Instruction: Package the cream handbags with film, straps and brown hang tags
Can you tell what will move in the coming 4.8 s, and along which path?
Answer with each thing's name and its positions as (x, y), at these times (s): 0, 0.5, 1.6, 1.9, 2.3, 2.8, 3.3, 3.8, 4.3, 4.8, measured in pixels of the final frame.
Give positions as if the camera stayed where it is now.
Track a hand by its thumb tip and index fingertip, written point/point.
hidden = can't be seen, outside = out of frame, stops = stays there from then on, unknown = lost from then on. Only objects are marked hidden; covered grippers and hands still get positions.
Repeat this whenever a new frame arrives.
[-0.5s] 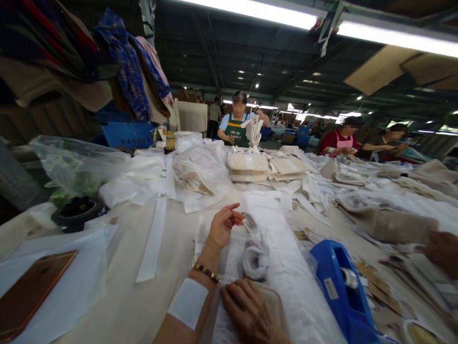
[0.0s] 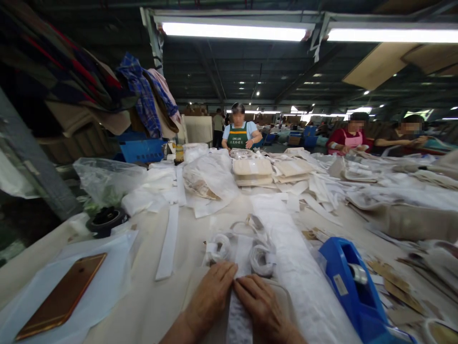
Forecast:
white film strip: (240, 296) (240, 256) (240, 276) (236, 300) outside outside (233, 340) (238, 300) (238, 307) (242, 303)
left hand: (225, 281)/(237, 268) (245, 298)/(246, 270) (232, 298)/(244, 285) (228, 299)/(243, 290) (230, 313)/(243, 300) outside/(243, 298) (242, 343)/(243, 297) (230, 329)/(244, 304) (230, 339)/outside (236, 321)/(243, 310)
right hand: (244, 298)/(231, 285) (237, 206)/(233, 203) (243, 309)/(230, 300) (240, 327)/(227, 309) outside outside unknown

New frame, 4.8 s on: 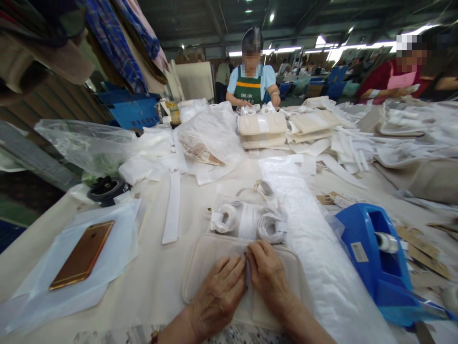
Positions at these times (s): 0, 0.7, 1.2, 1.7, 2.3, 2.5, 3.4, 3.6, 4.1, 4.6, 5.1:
white film strip: (247, 268) (245, 258) stops
piece of clear tape: hidden (412, 271) (441, 334) outside (239, 249) (242, 248) hidden hidden hidden hidden hidden
piece of clear tape: hidden hidden hidden hidden hidden hidden hidden (407, 269) (430, 330) outside (241, 253)
left hand: (241, 283)/(248, 274) (240, 284)/(251, 274) (242, 290)/(249, 275) (243, 290)/(249, 277) (245, 288)/(248, 272) (245, 288)/(248, 273) (245, 300)/(247, 273) (245, 300)/(247, 272) (245, 300)/(246, 273) (245, 301)/(248, 274) (251, 312)/(249, 272)
right hand: (252, 250)/(245, 255) (424, 266)/(410, 278) outside/(417, 343) outside (240, 246)/(244, 246) (240, 248)/(241, 228) (401, 283)/(389, 272) (421, 269)/(413, 289) outside outside (249, 251)/(250, 254)

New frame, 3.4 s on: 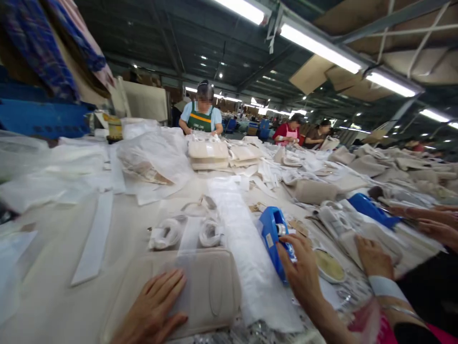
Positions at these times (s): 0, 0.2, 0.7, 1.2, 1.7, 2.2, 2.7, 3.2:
piece of clear tape: hidden (286, 242) (297, 276) (284, 291) (182, 264) (189, 246) (180, 268) (185, 265)
left hand: (182, 311)/(186, 281) (182, 311)/(186, 280) (182, 312)/(185, 281) (182, 312)/(187, 281) (188, 321)/(188, 280) stops
right hand: (277, 246)/(276, 243) (290, 239)/(290, 253) (298, 286)/(295, 297) (283, 303)/(291, 322) (189, 258)/(190, 263) (196, 238)/(197, 231) (190, 264)/(196, 266) (188, 261)/(191, 255)

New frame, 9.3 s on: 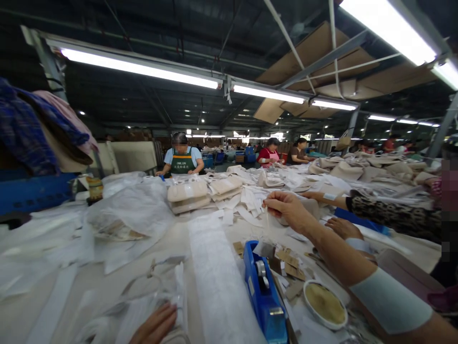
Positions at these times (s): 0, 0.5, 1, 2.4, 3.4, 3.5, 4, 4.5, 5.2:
brown hang tag with string: (268, 250) (203, 303) (160, 339) outside hidden hidden hidden outside outside
brown hang tag with string: (268, 250) (206, 304) (173, 331) outside outside outside outside outside outside
right hand: (263, 201)/(267, 205) (198, 222)/(203, 228) (175, 281)/(184, 291) outside/(217, 331) unknown

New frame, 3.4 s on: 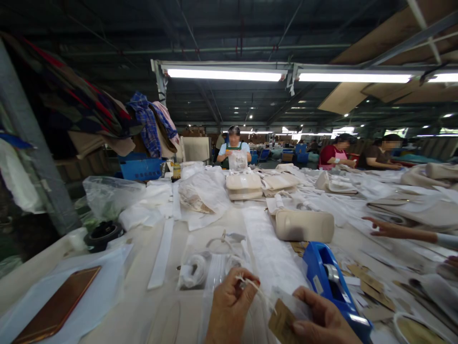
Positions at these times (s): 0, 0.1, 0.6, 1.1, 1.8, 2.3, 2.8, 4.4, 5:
brown hang tag with string: hidden hidden hidden (237, 334) (221, 314) (209, 306) (223, 311) hidden outside
brown hang tag with string: (285, 320) (278, 325) (250, 296) (245, 326) (256, 311) (283, 267) (371, 292) hidden hidden
left hand: (257, 278)/(255, 282) (252, 274)/(250, 273) (241, 262)/(241, 252) (247, 283)/(243, 257) (215, 257)/(226, 252) (205, 251)/(217, 254) (232, 266)/(236, 259) unknown

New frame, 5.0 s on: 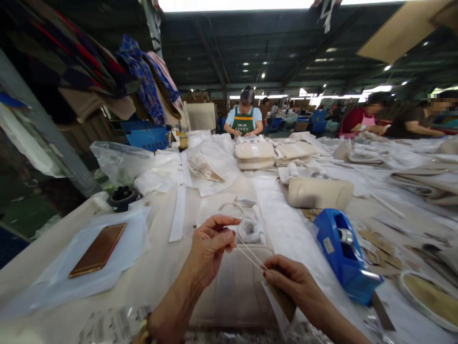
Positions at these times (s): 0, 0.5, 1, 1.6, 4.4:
cream handbag with wrapped handles: (229, 285) (229, 285) (229, 285) (229, 285) (241, 227)
brown hang tag with string: (281, 301) (283, 318) (275, 296) (291, 278) hidden
left hand: (239, 238)/(234, 227) (245, 239)/(252, 244) (261, 247)/(265, 257) (263, 259)/(265, 265) (234, 218)/(240, 217)
right hand: (264, 276)/(263, 281) (275, 327)/(263, 296) (276, 301)/(265, 297) (294, 273)/(287, 274) (248, 210)/(248, 210)

